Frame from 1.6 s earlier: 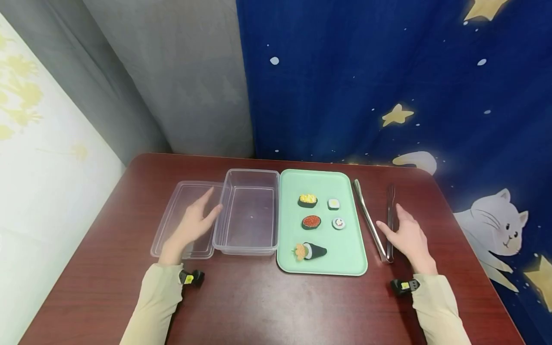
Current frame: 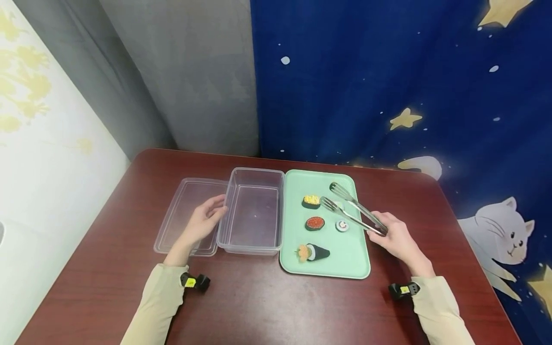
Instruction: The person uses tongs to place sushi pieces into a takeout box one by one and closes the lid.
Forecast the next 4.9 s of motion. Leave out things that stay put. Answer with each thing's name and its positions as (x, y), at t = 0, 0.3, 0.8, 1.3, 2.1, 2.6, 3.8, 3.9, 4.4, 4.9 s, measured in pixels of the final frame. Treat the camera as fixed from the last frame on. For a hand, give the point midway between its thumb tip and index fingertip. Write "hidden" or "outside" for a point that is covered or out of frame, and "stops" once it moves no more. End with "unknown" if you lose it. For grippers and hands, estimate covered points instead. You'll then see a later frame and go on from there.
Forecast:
metal tongs: (353, 210) (344, 210) (341, 212) (340, 210) (343, 199) (338, 190) (295, 182) (292, 181) (281, 182) (275, 184)
yellow-topped gunkan sushi: (311, 201) (311, 201) (311, 201) (311, 201) (312, 189) (304, 179) (263, 176) (259, 175) (249, 179) (246, 185)
right hand: (365, 224) (357, 222) (354, 219) (354, 218) (357, 209) (352, 198) (309, 187) (306, 187) (295, 186) (291, 189)

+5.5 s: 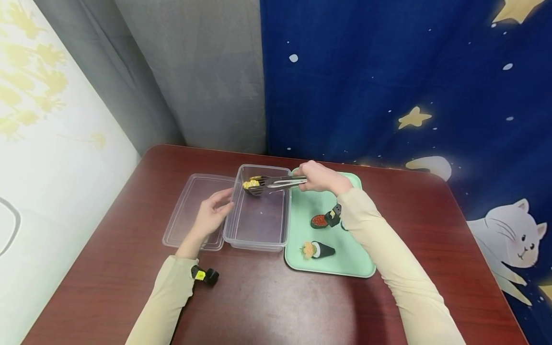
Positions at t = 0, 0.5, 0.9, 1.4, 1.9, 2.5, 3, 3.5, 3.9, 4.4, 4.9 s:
metal tongs: (278, 183) (277, 184) (277, 185) (277, 185) (278, 185) (296, 180) (326, 186) (352, 196) (367, 203) (373, 211) (373, 213)
right hand: (291, 182) (290, 183) (289, 183) (288, 184) (289, 183) (312, 181) (340, 190) (367, 206) (380, 216) (387, 221) (387, 224)

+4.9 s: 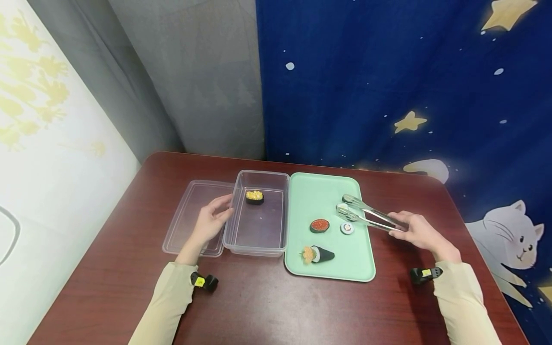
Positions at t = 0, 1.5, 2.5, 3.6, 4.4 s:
metal tongs: (372, 216) (370, 216) (363, 204) (311, 186) (291, 184)
square maki with pale green center: (342, 209) (341, 208) (333, 199) (282, 188) (271, 195)
right hand: (385, 226) (383, 226) (375, 213) (324, 190) (304, 184)

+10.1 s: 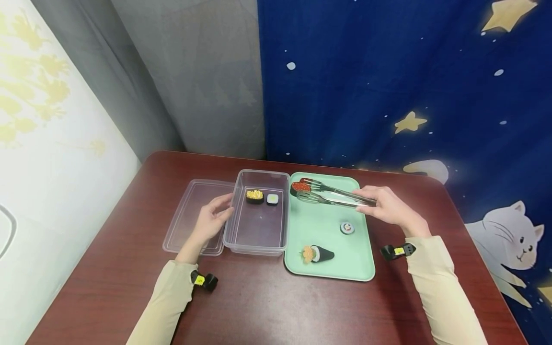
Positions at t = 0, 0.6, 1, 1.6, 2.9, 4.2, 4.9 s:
metal tongs: (336, 195) (308, 194) (291, 196) (281, 202) (273, 205) (311, 207) (359, 224)
red roe gunkan sushi: (300, 189) (273, 190) (257, 196) (251, 207) (250, 213) stops
right hand: (350, 201) (321, 197) (305, 200) (295, 204) (288, 202) (324, 211) (372, 236)

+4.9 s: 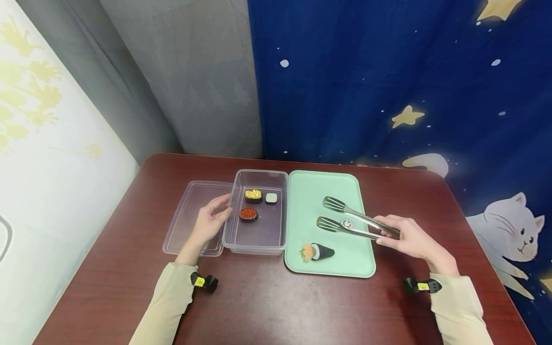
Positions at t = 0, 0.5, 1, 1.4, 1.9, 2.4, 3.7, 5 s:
metal tongs: (358, 221) (376, 235) (375, 236) (373, 235) (368, 220) (341, 197) (285, 199) (301, 201)
round white maki with red center: (346, 225) (346, 225) (347, 225) (343, 223) (338, 209) (310, 192) (268, 209) (267, 216)
right hand: (371, 233) (389, 248) (388, 249) (385, 247) (382, 231) (353, 205) (299, 197) (317, 200)

